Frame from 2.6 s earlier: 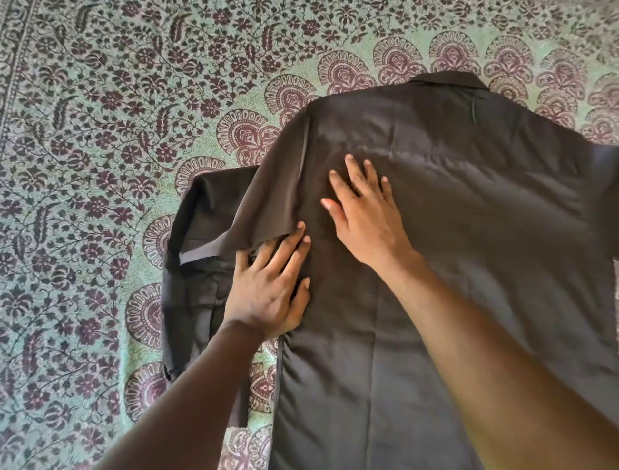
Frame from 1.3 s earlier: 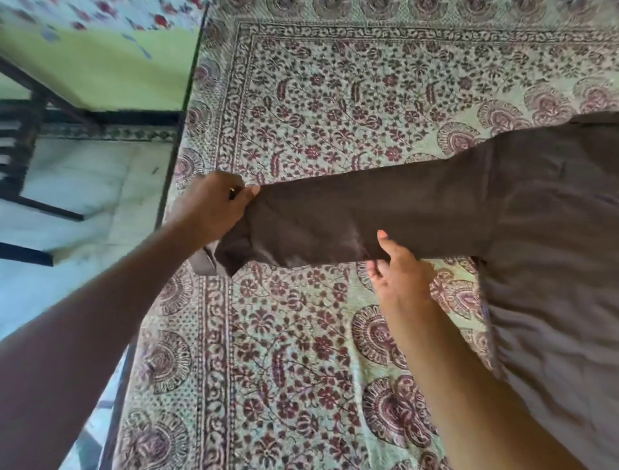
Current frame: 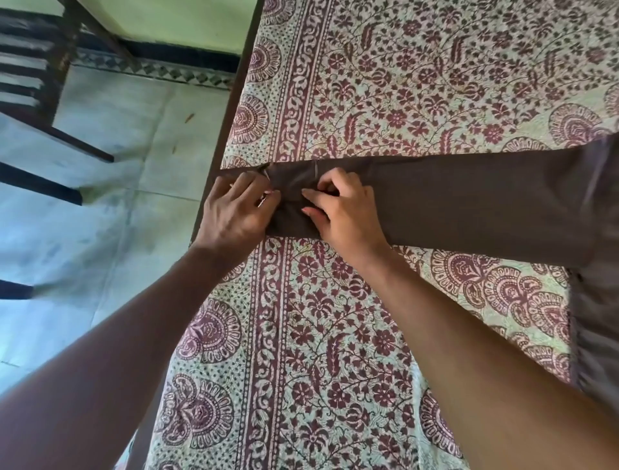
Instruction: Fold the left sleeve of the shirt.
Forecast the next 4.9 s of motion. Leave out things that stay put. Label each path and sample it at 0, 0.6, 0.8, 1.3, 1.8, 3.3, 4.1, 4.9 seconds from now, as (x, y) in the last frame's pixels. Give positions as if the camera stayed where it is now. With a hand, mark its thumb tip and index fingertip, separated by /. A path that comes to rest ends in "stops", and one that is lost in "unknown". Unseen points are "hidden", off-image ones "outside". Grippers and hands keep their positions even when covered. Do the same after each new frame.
dark brown long-sleeved shirt: (571, 228) (608, 246) outside outside outside outside outside outside
left hand: (267, 192)/(269, 191) (278, 209)/(276, 168) (279, 208)/(276, 168) (284, 204)/(277, 171) (447, 229)/(441, 186) (576, 245)/(578, 190) outside outside
right hand: (309, 208)/(311, 194) (371, 217)/(387, 174) (425, 201)/(461, 169) (439, 216)/(461, 178) (490, 230)/(500, 190) outside outside outside

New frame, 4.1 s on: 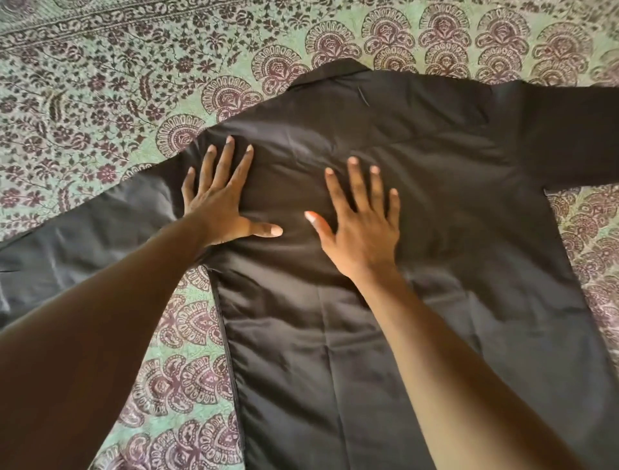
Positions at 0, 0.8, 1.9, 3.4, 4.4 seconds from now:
dark brown long-sleeved shirt: (397, 300) (398, 300) (397, 336) (437, 413) (443, 429)
left hand: (286, 234)/(249, 147) (332, 371)/(310, 310) outside/(384, 467) outside outside
right hand: (315, 213)/(338, 174) (347, 352)/(340, 298) (503, 368)/(550, 336) outside outside

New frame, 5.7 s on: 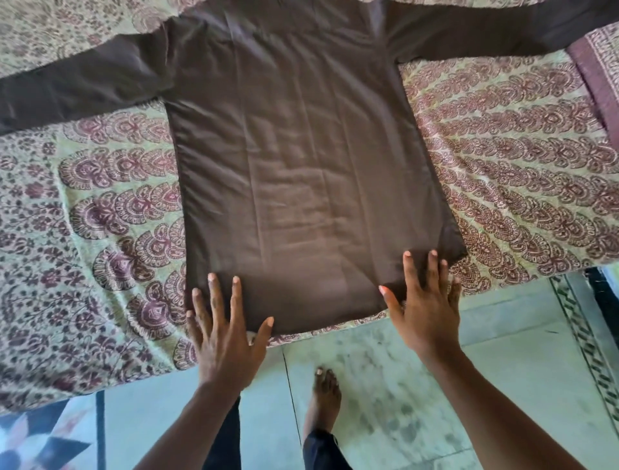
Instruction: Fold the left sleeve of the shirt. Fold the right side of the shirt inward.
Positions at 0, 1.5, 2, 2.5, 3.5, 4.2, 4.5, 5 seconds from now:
dark brown long-sleeved shirt: (300, 150) (130, 72) (141, 51) (246, 83) (317, 109) (318, 109) (317, 106) (299, 86)
left hand: (269, 319)/(234, 282) outside (20, 86)/outside (90, 95)/(75, 53) (320, 70)/(317, 34) (306, 55)/(294, 33) (239, 95)/(217, 77) (233, 123)/(215, 101)
right hand: (386, 287)/(412, 255) (18, 124)/(29, 125) outside/(15, 56) (216, 20)/(212, 5) (445, 19)/(469, 5) (360, 36)/(385, 22) (282, 52)/(285, 40) (191, 3)/outside

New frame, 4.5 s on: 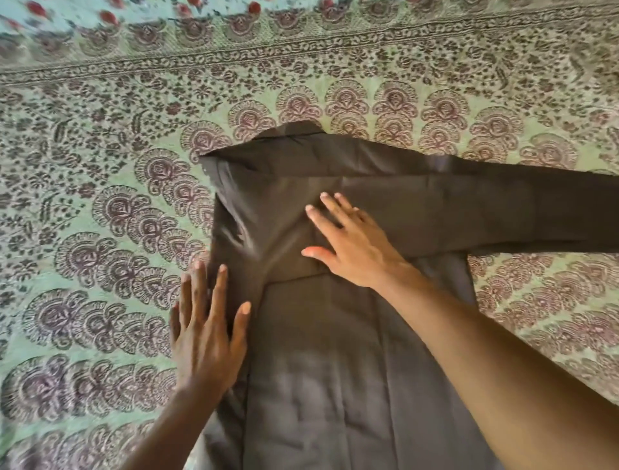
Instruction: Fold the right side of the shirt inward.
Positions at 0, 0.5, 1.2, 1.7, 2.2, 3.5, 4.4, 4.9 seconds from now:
dark brown long-sleeved shirt: (348, 325) (325, 305) (313, 290) (316, 296) (325, 307) (340, 403) (347, 412) (338, 408)
left hand: (242, 304)/(218, 270) (232, 331)/(214, 294) (234, 335)/(212, 294) (233, 334)/(210, 293) (235, 335)/(210, 292) outside outside outside
right hand: (308, 247)/(316, 209) (196, 176)/(220, 148) (210, 165)/(210, 158) (188, 197)/(215, 153) (221, 215)/(242, 183) outside/(275, 469) (247, 417)/(232, 358) (230, 433)/(208, 377)

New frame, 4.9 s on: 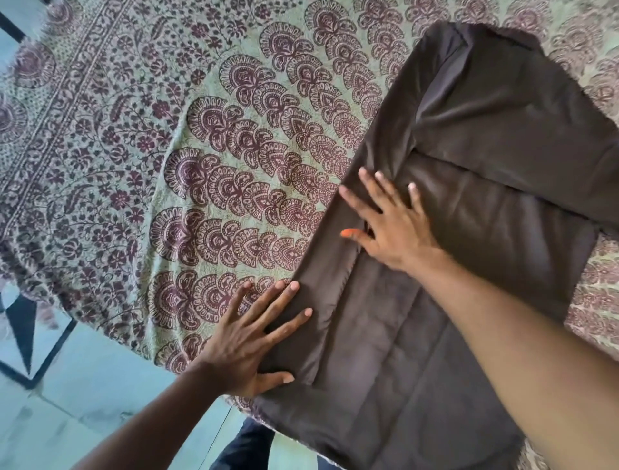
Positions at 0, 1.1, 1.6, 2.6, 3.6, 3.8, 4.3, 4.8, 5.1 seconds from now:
dark brown long-sleeved shirt: (445, 257) (455, 229) (455, 222) (456, 209) (444, 251) (444, 255) (451, 252) (459, 250) (468, 228)
left hand: (293, 372)/(304, 307) (364, 234)/(357, 180) (378, 187)/(375, 144) (375, 189)/(373, 143) (295, 305)/(306, 260) (275, 372)/(288, 310) (289, 358)/(296, 312) (476, 261)/(480, 221) (553, 223)/(553, 177)
right hand: (343, 231)/(344, 187) (379, 152)/(378, 115) (384, 114)/(403, 75) (397, 72)/(428, 33) (320, 340)/(336, 301) (310, 314)/(333, 272) (323, 370)/(334, 333) (564, 270)/(563, 260) outside

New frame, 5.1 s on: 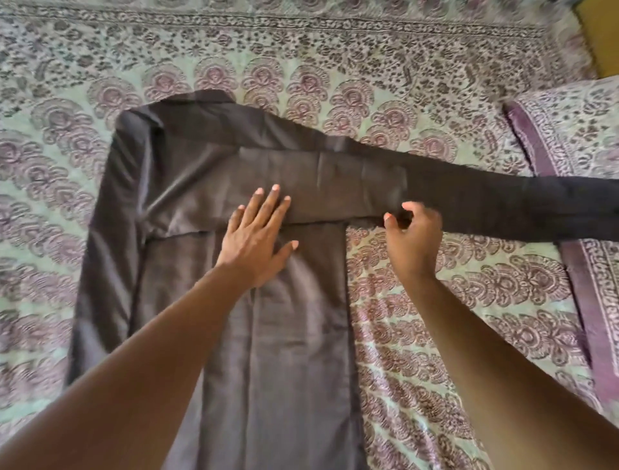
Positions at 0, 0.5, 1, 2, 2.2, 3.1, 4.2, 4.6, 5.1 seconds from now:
dark brown long-sleeved shirt: (232, 286) (230, 272) (228, 300) (203, 359) (203, 351) (202, 320) (228, 311) (229, 287) (220, 280)
left hand: (295, 245)/(284, 201) (297, 241)/(287, 201) (227, 211)/(252, 230) outside/(80, 448) outside/(64, 443) outside/(102, 457) (141, 341)/(119, 308) (145, 341)/(123, 305) (149, 342)/(126, 303)
right hand: (388, 216)/(403, 207) (410, 199)/(433, 203) (295, 263)/(314, 259) outside outside (124, 325)/(111, 276) (160, 322)/(148, 279) (127, 280)/(102, 250) (94, 183)/(121, 133)

